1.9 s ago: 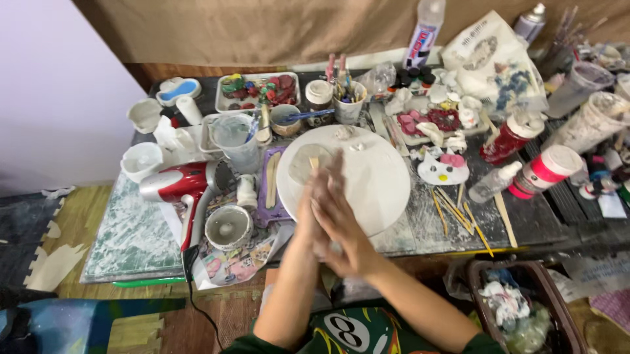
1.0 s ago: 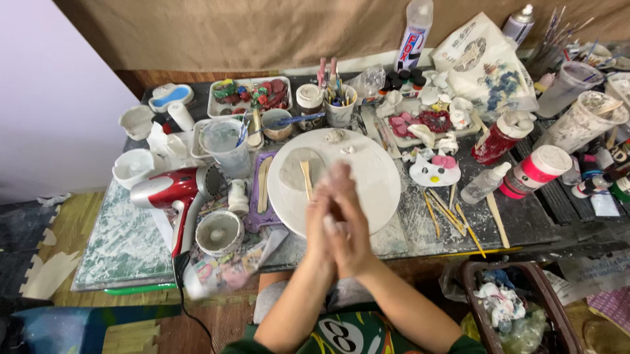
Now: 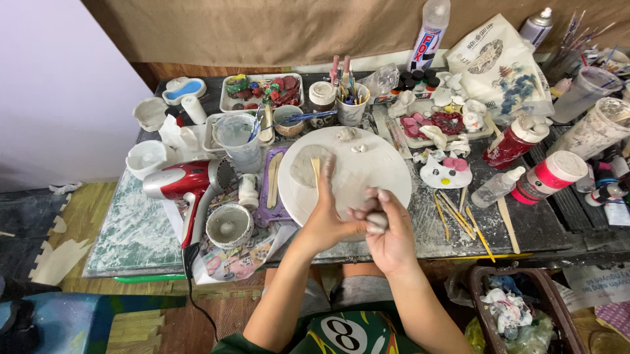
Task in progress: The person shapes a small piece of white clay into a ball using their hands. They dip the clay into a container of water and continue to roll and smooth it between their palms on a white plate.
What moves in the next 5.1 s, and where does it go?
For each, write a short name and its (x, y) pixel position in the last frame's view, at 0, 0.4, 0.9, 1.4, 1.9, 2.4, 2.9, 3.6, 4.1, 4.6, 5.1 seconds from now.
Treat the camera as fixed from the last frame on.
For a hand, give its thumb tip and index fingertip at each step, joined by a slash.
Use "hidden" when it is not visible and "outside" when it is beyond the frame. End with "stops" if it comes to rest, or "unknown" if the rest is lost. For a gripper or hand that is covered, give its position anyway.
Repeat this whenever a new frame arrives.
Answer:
small grey-white clay ball: (377, 220) (372, 203) stops
left hand: (372, 230)/(326, 156) (320, 197)/(348, 178) (311, 210)/(357, 200) (318, 221)/(357, 205) (318, 219)/(358, 199) (339, 231)/(360, 204) (317, 223)/(360, 203) (341, 238)/(310, 154) (343, 243)/(329, 167) (350, 254)/(333, 170) (354, 238)/(338, 180)
right hand: (390, 193)/(371, 191) (364, 186)/(370, 164) (357, 211)/(374, 173) (364, 203)/(383, 186) (369, 205)/(378, 184) (365, 202)/(375, 186) (351, 210)/(354, 205) (344, 236)/(347, 215) (337, 240)/(344, 230) (358, 223)/(364, 210) (342, 248)/(343, 236)

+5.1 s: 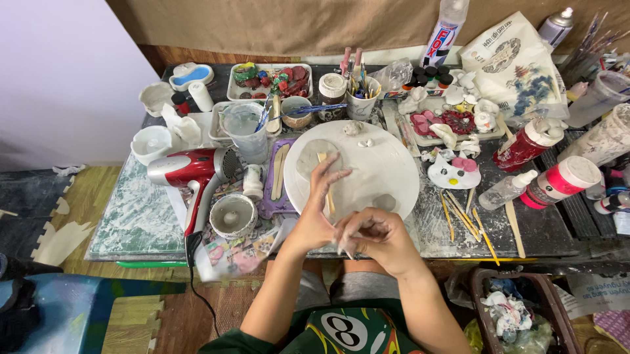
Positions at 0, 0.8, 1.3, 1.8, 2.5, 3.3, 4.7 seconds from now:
small grey-white clay ball: (384, 202) (384, 202) (384, 202) (384, 202) (386, 205) (388, 209) (365, 215)
left hand: (363, 233)/(350, 173) (391, 227)/(388, 200) (380, 204)/(381, 203) (373, 190)/(374, 181) (402, 201)/(399, 187) (394, 232)/(400, 201) (359, 197)/(369, 182)
right hand: (350, 243)/(352, 231) (385, 211)/(364, 191) (386, 207)/(356, 198) (439, 203)/(426, 187) (465, 206)/(456, 198) (449, 198)/(426, 191) (357, 219)/(356, 165)

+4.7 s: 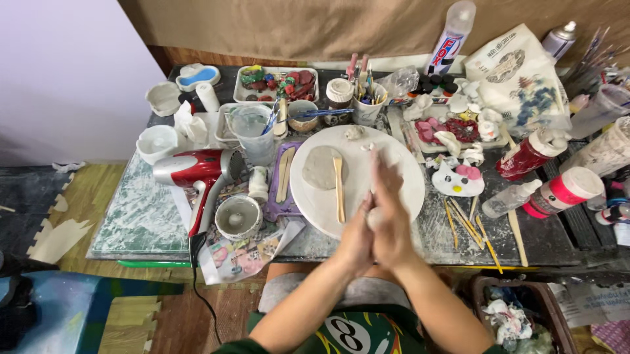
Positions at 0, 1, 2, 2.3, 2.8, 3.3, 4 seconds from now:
small grey-white clay ball: (374, 219) hidden hidden (360, 197) (334, 248) hidden hidden
left hand: (365, 201)/(375, 186) (376, 184)/(398, 172) (333, 176)/(358, 166) (333, 178)/(350, 162) (354, 184)/(369, 167) (366, 196)/(379, 188) (372, 180)/(385, 165)
right hand: (367, 223)/(367, 170) (380, 207)/(399, 167) (342, 206)/(337, 181) (361, 190)/(356, 163) (345, 233)/(330, 202) (379, 213)/(371, 181) (387, 202)/(397, 173)

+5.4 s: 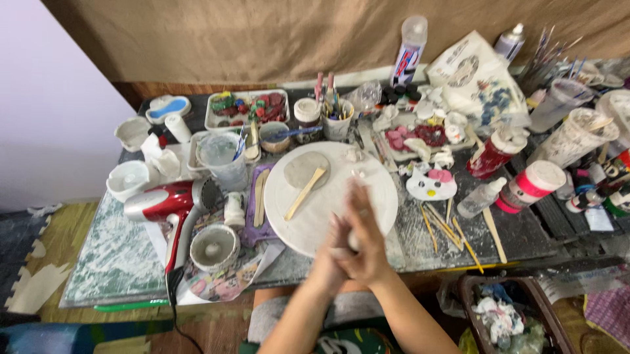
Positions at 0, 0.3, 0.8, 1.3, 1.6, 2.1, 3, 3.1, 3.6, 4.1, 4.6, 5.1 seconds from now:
small grey-white clay ball: (353, 240) (343, 250) (325, 267) hidden hidden hidden hidden hidden (358, 228) (357, 230) stops
left hand: (331, 219)/(355, 204) (303, 200)/(330, 175) (317, 219)/(342, 199) (331, 221)/(348, 205) (319, 215)/(331, 194) (316, 211)/(331, 192) (321, 219)/(342, 199) (329, 213)/(353, 201) (330, 199)/(357, 184) (332, 203)/(333, 190) (323, 209)/(338, 194) (341, 206)/(354, 189)
right hand: (341, 241)/(346, 201) (350, 240)/(351, 204) (327, 261)/(315, 221) (343, 234)/(342, 197) (325, 268)/(323, 225) (324, 262)/(324, 222) (340, 256)/(334, 224) (352, 242)/(347, 211) (344, 235)/(351, 199) (329, 237)/(327, 196) (338, 235)/(337, 196) (361, 228)/(361, 182)

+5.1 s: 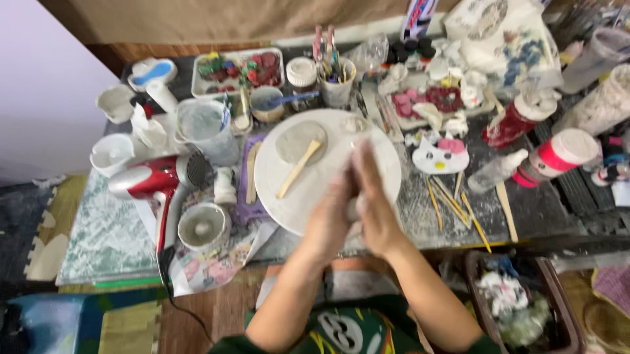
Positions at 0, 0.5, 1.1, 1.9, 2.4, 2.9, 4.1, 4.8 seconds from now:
small grey-white clay ball: (353, 209) (372, 201) hidden hidden hidden (350, 214) hidden (342, 211)
left hand: (337, 177)/(354, 156) (354, 181)/(367, 162) (322, 166)/(347, 138) (314, 171)/(336, 149) (297, 171)/(328, 148) (308, 184)/(342, 161) (333, 187)/(353, 169) (319, 183)/(347, 158)
right hand: (357, 205)/(359, 150) (356, 197)/(372, 151) (367, 214)/(381, 169) (336, 252)/(335, 180) (323, 235)/(316, 173) (328, 206)/(339, 166) (334, 219)/(329, 173) (350, 205)/(356, 151)

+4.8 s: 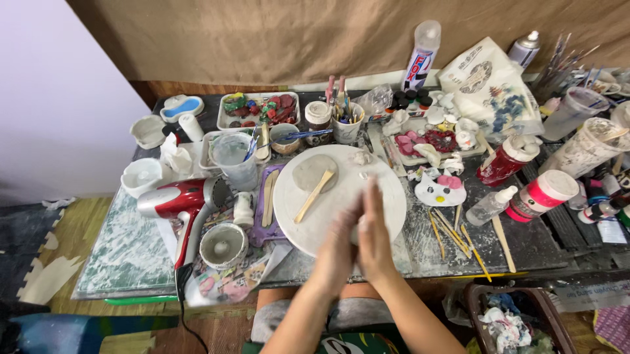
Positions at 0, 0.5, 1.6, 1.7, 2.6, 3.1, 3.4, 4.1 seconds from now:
small grey-white clay ball: (355, 234) hidden (366, 237) (364, 238) (343, 242) (368, 232) (363, 240) (351, 257)
left hand: (336, 209)/(359, 189) (337, 201)/(364, 180) (353, 211)/(370, 193) (337, 209)/(359, 186) (320, 201)/(351, 184) (327, 207)/(364, 191) (339, 206)/(363, 191) (346, 217)/(364, 203)
right hand: (364, 227)/(369, 182) (365, 222)/(367, 189) (364, 236)/(377, 187) (343, 255)/(357, 204) (341, 258)/(369, 207) (365, 233)/(371, 196) (367, 235)/(366, 194) (347, 262)/(344, 216)

